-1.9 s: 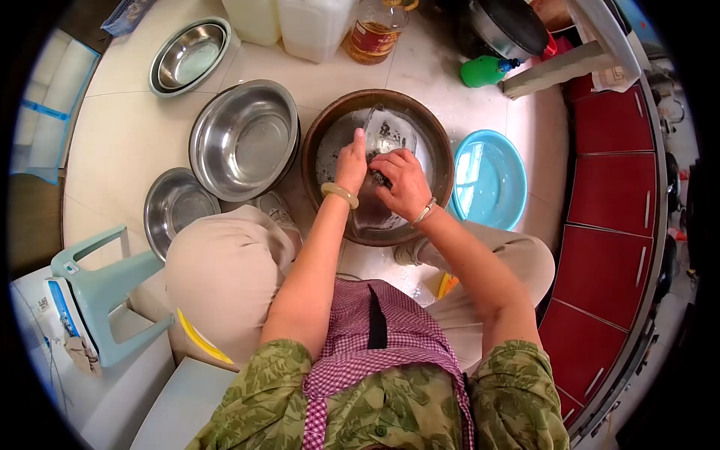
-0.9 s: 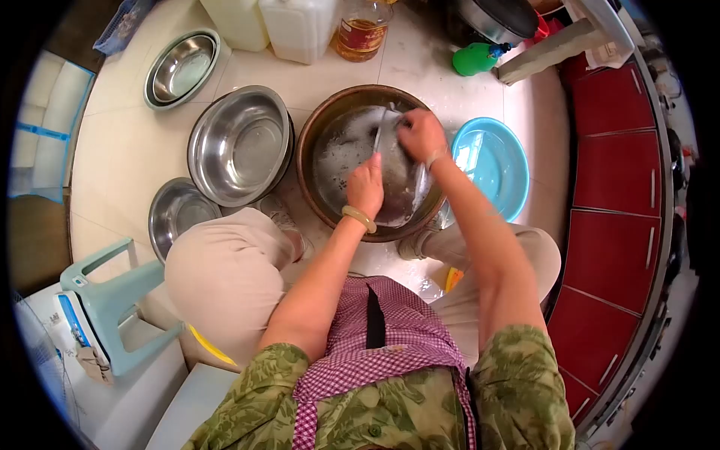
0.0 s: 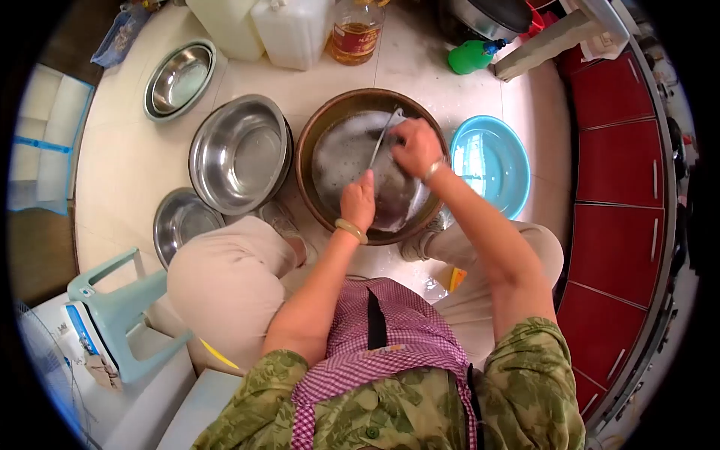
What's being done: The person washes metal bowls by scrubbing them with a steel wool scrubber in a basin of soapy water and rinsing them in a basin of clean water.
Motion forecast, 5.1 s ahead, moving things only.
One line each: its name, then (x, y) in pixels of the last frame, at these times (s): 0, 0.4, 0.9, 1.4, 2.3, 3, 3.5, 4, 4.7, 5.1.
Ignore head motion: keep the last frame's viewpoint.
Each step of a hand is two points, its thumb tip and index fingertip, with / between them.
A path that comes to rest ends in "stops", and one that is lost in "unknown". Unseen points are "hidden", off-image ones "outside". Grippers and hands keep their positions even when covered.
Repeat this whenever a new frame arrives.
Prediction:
soapy stainless steel bowl: (397, 174) (395, 166) (391, 162) (398, 158) (401, 163) (398, 161) (395, 164) (408, 158) (404, 162) (402, 168)
steel wool scrubber: (397, 139) (375, 166) (380, 183) (380, 183) (398, 164) (399, 164) (392, 159) (399, 195) (398, 178) (412, 133)
left hand: (370, 173)/(368, 189) (357, 167)/(365, 185) (354, 149)/(363, 172) (362, 149)/(365, 173) (372, 164)/(374, 177) (373, 161)/(379, 173) (369, 161)/(376, 174) (384, 166)/(389, 177) (377, 164)/(384, 176) (376, 163)/(381, 177)
right hand: (399, 146)/(394, 138) (380, 171)/(377, 163) (385, 188)/(379, 178) (385, 191)/(377, 178) (401, 158)/(398, 150) (402, 168)/(397, 156) (397, 164)/(394, 157) (404, 191)/(399, 181) (404, 182)/(397, 173) (413, 137)/(409, 134)

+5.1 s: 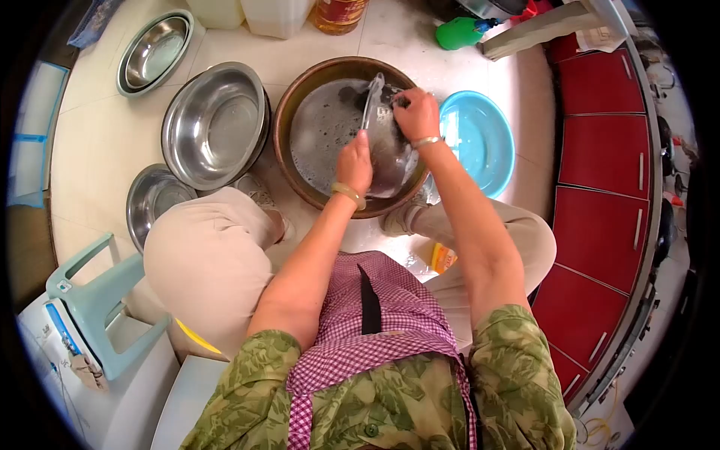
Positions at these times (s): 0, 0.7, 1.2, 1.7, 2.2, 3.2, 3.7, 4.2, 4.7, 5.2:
soapy stainless steel bowl: (389, 137) (392, 129) (395, 130) (399, 127) (396, 135) (387, 125) (401, 135) (401, 155) (408, 160) (408, 154)
steel wool scrubber: (401, 101) (387, 131) (397, 128) (394, 160) (415, 109) (391, 138) (381, 157) (411, 132) (421, 114) (411, 114)
left hand: (362, 131)/(366, 146) (369, 131)/(373, 145) (371, 135)/(375, 150) (374, 134)/(377, 150) (373, 138)/(375, 152) (364, 88)/(360, 111) (365, 106)/(355, 135) (375, 137)/(363, 159) (390, 138)/(375, 162) (385, 139)/(381, 158)
right hand: (401, 106)/(398, 102) (395, 134)/(388, 122) (402, 131)/(396, 122) (400, 160)/(394, 152) (416, 118)/(412, 109) (394, 143)/(389, 131) (387, 157)/(385, 146) (410, 139)/(411, 126) (421, 119)/(424, 111) (411, 122)/(416, 113)

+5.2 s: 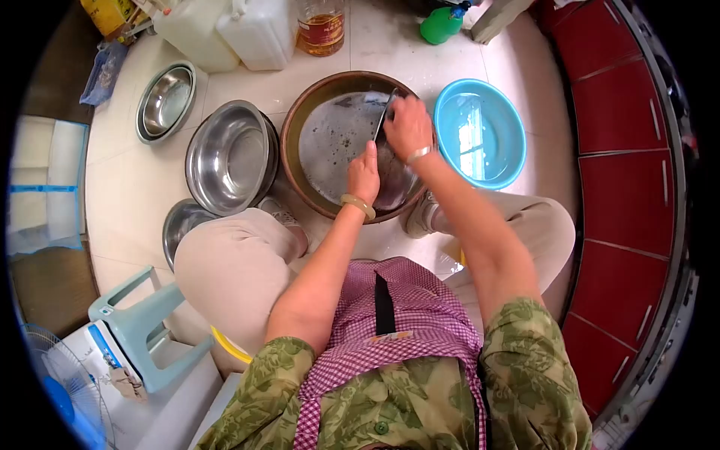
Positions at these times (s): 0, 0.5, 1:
soapy stainless steel bowl: (398, 152) (393, 135) (389, 134)
steel wool scrubber: (391, 114) (379, 164) (381, 182)
right hand: (393, 121)/(395, 111) (382, 162)/(378, 154) (384, 182)/(377, 176)

